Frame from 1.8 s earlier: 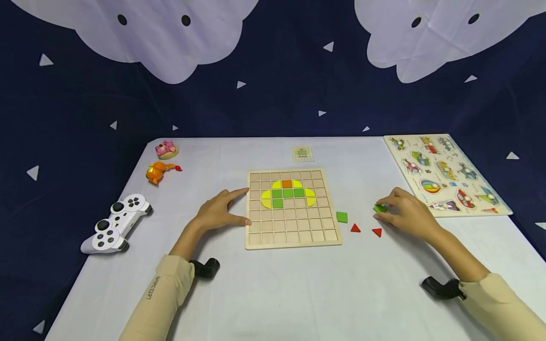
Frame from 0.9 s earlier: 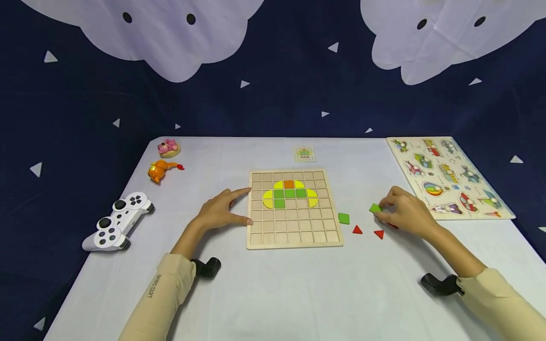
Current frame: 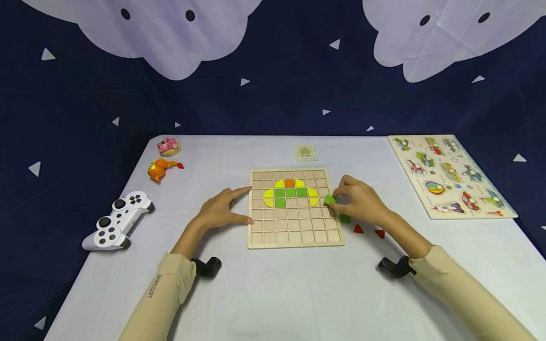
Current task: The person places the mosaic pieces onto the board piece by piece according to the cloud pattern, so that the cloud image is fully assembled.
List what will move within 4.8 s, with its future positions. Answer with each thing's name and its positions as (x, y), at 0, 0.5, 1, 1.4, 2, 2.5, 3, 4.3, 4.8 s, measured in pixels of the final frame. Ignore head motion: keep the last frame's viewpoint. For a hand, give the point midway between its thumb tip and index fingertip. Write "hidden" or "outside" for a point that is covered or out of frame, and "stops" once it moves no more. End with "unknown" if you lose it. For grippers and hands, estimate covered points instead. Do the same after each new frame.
green square tile: (329, 201) (306, 202) (294, 201) stops
right hand: (333, 203) (310, 204) (298, 204) (296, 206) (295, 205) (312, 203) (339, 215) (347, 216) (345, 214)

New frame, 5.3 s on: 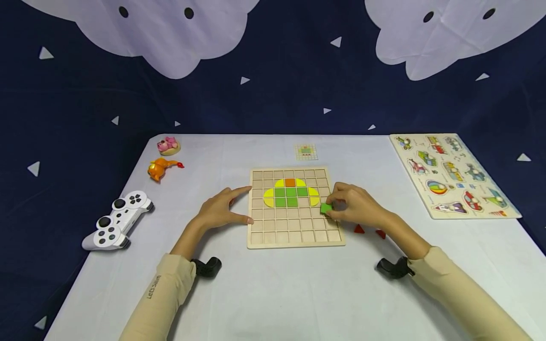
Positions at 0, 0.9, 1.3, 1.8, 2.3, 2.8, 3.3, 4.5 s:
green square tile: (326, 208) (305, 202) stops
red triangle tile: (359, 229) (359, 229) (359, 229) (359, 229) (359, 229) (359, 229) (358, 228) (347, 221)
right hand: (327, 212) (307, 205) (306, 205) (305, 205) (305, 203) (333, 209) (358, 229) (349, 224)

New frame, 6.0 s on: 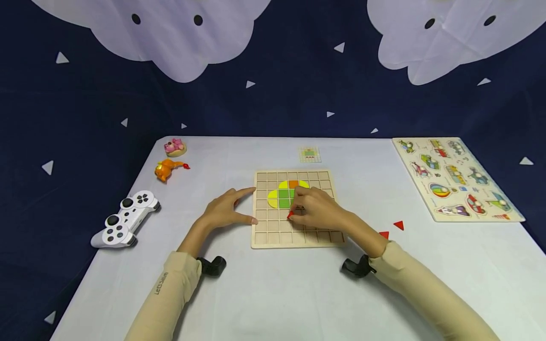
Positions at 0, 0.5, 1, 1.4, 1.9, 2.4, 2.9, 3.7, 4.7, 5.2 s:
red triangle tile: (385, 234) (385, 234) (385, 234) (385, 234) hidden hidden hidden (385, 232) (359, 220) (327, 217)
right hand: (292, 217) (286, 217) (285, 217) (288, 217) (326, 220) (358, 224) (377, 229) (387, 235) (361, 222) (328, 220)

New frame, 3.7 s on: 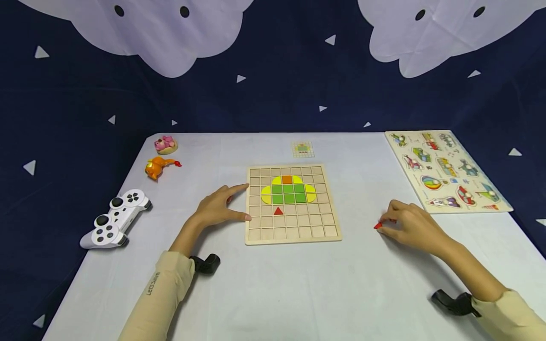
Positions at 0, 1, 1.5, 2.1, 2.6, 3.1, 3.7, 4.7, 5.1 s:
red triangle tile: (378, 226) (352, 214) (320, 212) (296, 210) (289, 211) stops
right hand: (380, 229) (354, 217) (321, 215) (298, 213) (290, 211) (291, 212) (302, 212) (377, 215) (394, 221)

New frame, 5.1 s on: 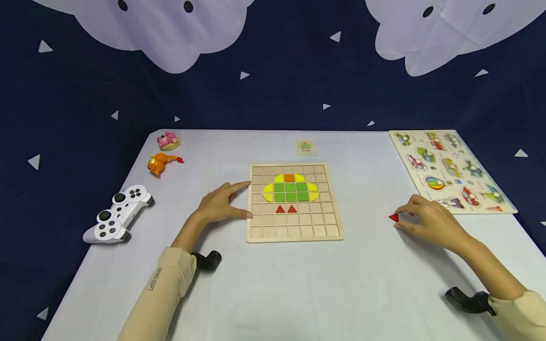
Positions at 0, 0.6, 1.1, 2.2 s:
red triangle tile: (394, 218) (393, 216) (375, 213) (319, 207)
right hand: (396, 221) (397, 220) (379, 216) (323, 209)

